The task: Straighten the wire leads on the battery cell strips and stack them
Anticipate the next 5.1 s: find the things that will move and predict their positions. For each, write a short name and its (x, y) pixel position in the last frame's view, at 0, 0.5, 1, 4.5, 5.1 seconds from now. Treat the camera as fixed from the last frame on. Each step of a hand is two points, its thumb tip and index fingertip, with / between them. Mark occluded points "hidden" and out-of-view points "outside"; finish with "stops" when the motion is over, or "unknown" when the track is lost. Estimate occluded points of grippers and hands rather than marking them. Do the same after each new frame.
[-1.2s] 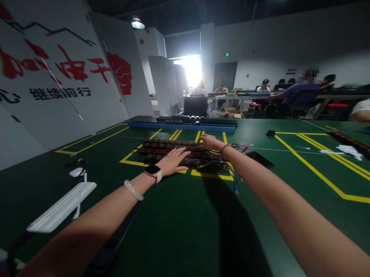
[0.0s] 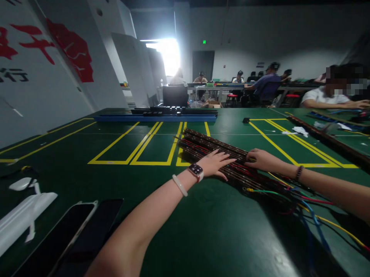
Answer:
red-wired battery cell strip with black end module: (234, 163) (308, 178) (315, 185) (323, 179) (324, 178)
bunch of long dark battery cell strips: (232, 152) (314, 165) (333, 178) (341, 167) (341, 167)
left hand: (228, 180)/(235, 159) (287, 185)/(295, 164) (255, 252)/(251, 243) unknown
right hand: (244, 163)/(246, 162) (314, 170)/(315, 163) (282, 170)/(274, 158) (294, 166)/(290, 157) (295, 165)/(290, 157)

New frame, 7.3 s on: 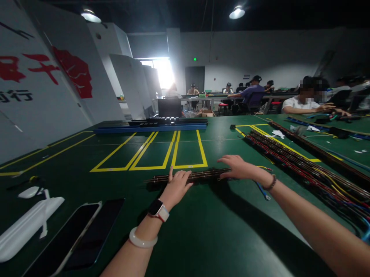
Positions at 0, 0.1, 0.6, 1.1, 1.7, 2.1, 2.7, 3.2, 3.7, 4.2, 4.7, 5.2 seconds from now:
short battery cell strip with yellow, green and blue leads: (194, 177) (192, 177) (185, 178) (168, 172) (152, 176) (153, 175) (150, 177) stops
left hand: (193, 183)/(192, 172) (191, 184)/(192, 173) (179, 175)/(174, 170) (164, 170)/(159, 168) (167, 168)/(165, 162) (200, 182)/(200, 189) (198, 183)/(202, 187) stops
right hand: (221, 176)/(217, 163) (233, 174)/(227, 164) (229, 164)/(229, 162) (231, 167)/(230, 158) (202, 179)/(202, 173) (202, 184)/(203, 180) (198, 186)/(200, 188) (197, 186)/(198, 189) (198, 187)/(200, 187) (205, 177)/(211, 179) (202, 181)/(203, 176) (205, 197)/(201, 195)

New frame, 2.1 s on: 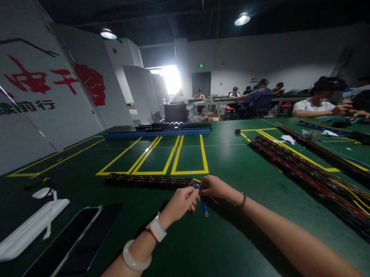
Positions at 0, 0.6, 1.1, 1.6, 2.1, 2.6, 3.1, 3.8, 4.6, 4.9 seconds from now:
left hand: (197, 191)/(198, 198) (196, 191)/(200, 195) (195, 191)/(199, 195) (195, 190)/(198, 197) (195, 192)/(200, 198) (195, 192)/(199, 197) (195, 192)/(199, 195) (197, 194)/(201, 196) (196, 194)/(198, 205) (194, 198)/(189, 210)
right hand: (202, 193)/(203, 188) (196, 194)/(199, 197) (195, 194)/(196, 198) (195, 196)/(199, 196) (205, 185)/(211, 187) (201, 189)/(202, 184) (202, 207)/(198, 205) (170, 178)/(169, 179) (203, 189)/(201, 188) (203, 186)/(201, 185)

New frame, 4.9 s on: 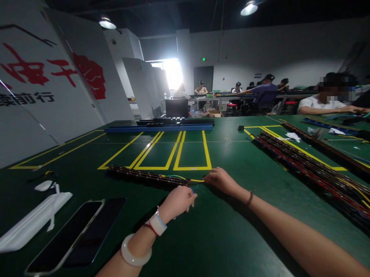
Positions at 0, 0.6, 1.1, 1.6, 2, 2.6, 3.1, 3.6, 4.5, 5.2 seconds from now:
short battery cell strip with yellow, green and blue leads: (149, 178) (147, 179) (147, 179) (147, 179) (147, 177) (172, 149) (181, 143) stops
red-wired battery cell strip with black end module: (304, 170) (304, 170) (304, 170) (304, 170) (304, 170) (304, 170) (304, 170) (301, 168) (303, 171) (294, 165)
left hand: (198, 194)/(193, 206) (202, 197)/(195, 205) (204, 202)/(196, 209) (208, 207)/(201, 209) (203, 209)/(197, 211) (182, 172)/(184, 183) (176, 170)/(180, 178) (177, 169)/(179, 172) (159, 163)/(180, 157) (175, 167)/(171, 188)
right hand: (206, 182)/(204, 181) (194, 175)/(192, 173) (192, 178)/(192, 176) (209, 169)/(205, 166) (182, 188)/(189, 178) (198, 149)/(202, 145) (211, 147)/(211, 140) (291, 164)/(299, 163) (304, 178)/(320, 183) unknown

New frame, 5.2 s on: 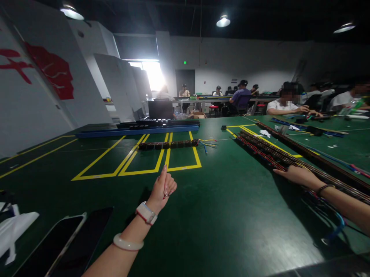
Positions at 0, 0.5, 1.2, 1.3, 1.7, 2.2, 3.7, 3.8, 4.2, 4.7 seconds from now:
red-wired battery cell strip with black end module: (268, 155) (262, 152) (159, 176) (151, 177) (138, 180) (139, 181) stops
left hand: (168, 168)/(165, 189) (177, 174)/(177, 193) (188, 184)/(188, 203) (188, 184)/(188, 204) (189, 184)/(189, 202) (188, 183)/(189, 184) (194, 189)/(199, 190) (194, 189)/(199, 190) (196, 190)/(200, 192) (194, 187)/(197, 192)

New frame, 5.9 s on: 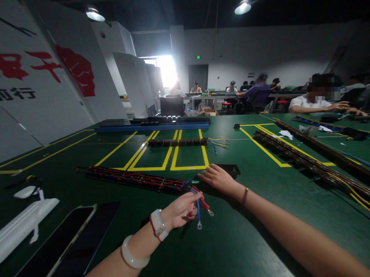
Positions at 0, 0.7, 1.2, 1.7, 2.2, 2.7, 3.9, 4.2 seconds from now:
left hand: (202, 194)/(202, 200) (199, 193)/(203, 197) (199, 194)/(201, 196) (200, 191)/(203, 197) (199, 193)/(200, 204) (198, 190)/(200, 198) (205, 190)/(203, 195) (208, 187)/(204, 196)
right hand: (207, 181)/(199, 177) (199, 171)/(201, 178) (177, 180)/(178, 180) (207, 181)/(202, 176) (205, 177)/(199, 173) (204, 167)/(203, 166) (216, 194)/(209, 187) (213, 203)/(207, 185)

